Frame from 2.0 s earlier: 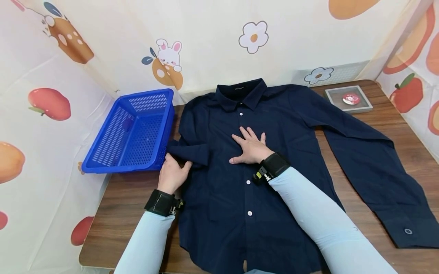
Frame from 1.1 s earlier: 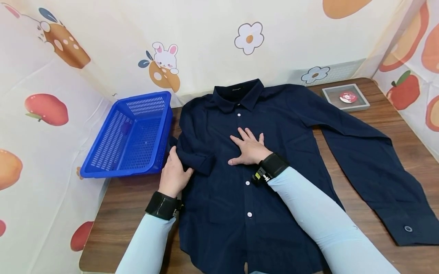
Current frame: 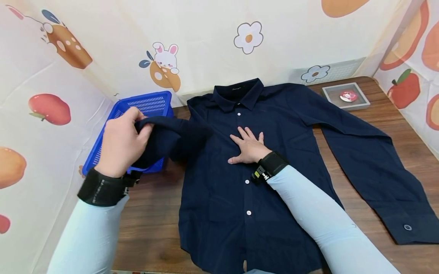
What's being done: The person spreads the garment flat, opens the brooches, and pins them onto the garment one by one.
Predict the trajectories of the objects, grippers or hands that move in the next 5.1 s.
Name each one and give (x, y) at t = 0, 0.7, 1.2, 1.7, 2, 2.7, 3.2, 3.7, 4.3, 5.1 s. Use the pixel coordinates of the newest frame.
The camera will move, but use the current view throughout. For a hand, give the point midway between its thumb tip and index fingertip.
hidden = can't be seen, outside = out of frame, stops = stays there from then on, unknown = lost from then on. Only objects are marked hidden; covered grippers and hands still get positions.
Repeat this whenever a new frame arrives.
left hand: (144, 122) (67, 120) (53, 141) (96, 144) (108, 140) (112, 154) (93, 164) (82, 147) (73, 138) (97, 158)

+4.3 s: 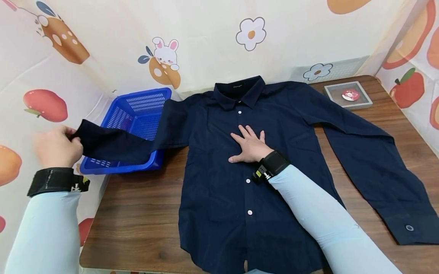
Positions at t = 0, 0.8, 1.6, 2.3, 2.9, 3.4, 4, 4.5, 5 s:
left hand: (71, 136) (95, 156) (104, 136) (218, 137) (225, 137) unknown

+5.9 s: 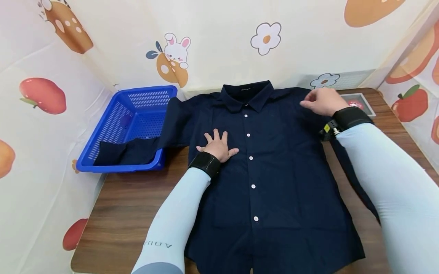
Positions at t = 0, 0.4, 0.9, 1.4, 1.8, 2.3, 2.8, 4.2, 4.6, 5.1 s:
grey clear-window brooch case: (355, 103) (355, 103) (355, 103) (350, 105) (351, 104) (351, 101) (352, 101) (353, 99) (346, 96) (319, 100)
round red brooch: (355, 104) (355, 104) (355, 104) (354, 106) (354, 105) (355, 102) (356, 102) (356, 100) (350, 98) (323, 101)
right hand: (306, 99) (347, 103) (364, 113) (364, 116) (362, 116) (364, 112) (367, 109) (362, 110) (354, 106) (327, 111)

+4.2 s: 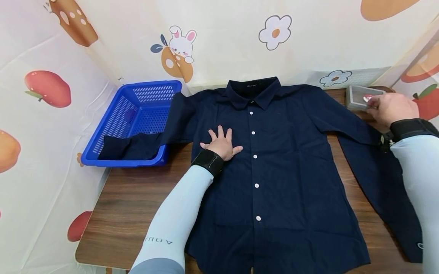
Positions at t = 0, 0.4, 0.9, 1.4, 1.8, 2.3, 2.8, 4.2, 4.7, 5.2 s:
grey clear-window brooch case: (366, 98) (358, 95) (330, 99) (291, 100) (263, 101) (261, 110) (265, 111) (249, 117) (241, 116) (248, 118)
round red brooch: (368, 99) (362, 96) (333, 99) (295, 101) (266, 103) hidden hidden hidden (249, 118) (257, 120)
right hand: (374, 110) (366, 106) (337, 110) (298, 112) (268, 113) (263, 114) (266, 112) (254, 124) (255, 110) (256, 114)

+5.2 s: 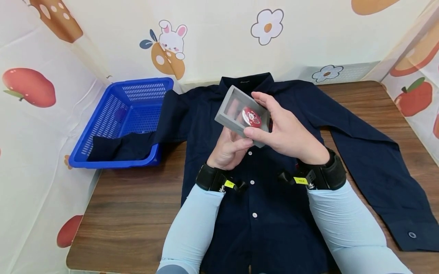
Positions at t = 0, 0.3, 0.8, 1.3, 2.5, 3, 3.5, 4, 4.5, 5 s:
grey clear-window brooch case: (243, 116) (245, 117) (247, 119) (248, 119) (232, 113) (231, 112) (236, 112) (241, 116) (253, 109) (257, 105)
round red brooch: (251, 117) (255, 119) (256, 120) (258, 121) (242, 114) (240, 112) (245, 111) (251, 116) (258, 121) (260, 123)
left hand: (248, 116) (249, 117) (250, 119) (251, 119) (238, 115) (237, 113) (240, 116) (248, 119) (254, 124) (256, 125)
right hand: (250, 111) (251, 111) (254, 111) (256, 113) (246, 128) (249, 133) (253, 125) (266, 105) (286, 87) (293, 82)

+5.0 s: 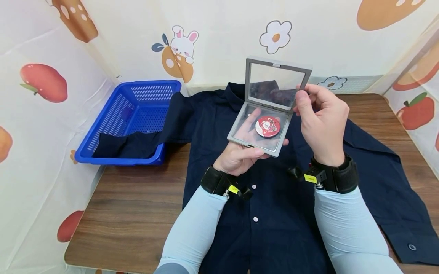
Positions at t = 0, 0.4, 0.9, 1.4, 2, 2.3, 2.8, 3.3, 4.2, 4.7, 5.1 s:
grey clear-window brooch case: (265, 109) (266, 107) (260, 105) (256, 103) (256, 102) (256, 102) (256, 102) (248, 99) (236, 95) stops
round red brooch: (268, 126) (268, 126) (263, 121) (261, 119) (261, 119) (261, 119) (261, 119) (265, 115) (277, 104) (273, 117) (269, 129)
left hand: (263, 129) (262, 129) (258, 124) (255, 123) (254, 123) (254, 123) (255, 123) (249, 120) (239, 114) stops
right hand: (301, 88) (299, 89) (297, 90) (275, 104) (263, 119) (262, 120) (262, 120) (266, 116) (278, 103) (273, 116) (267, 129)

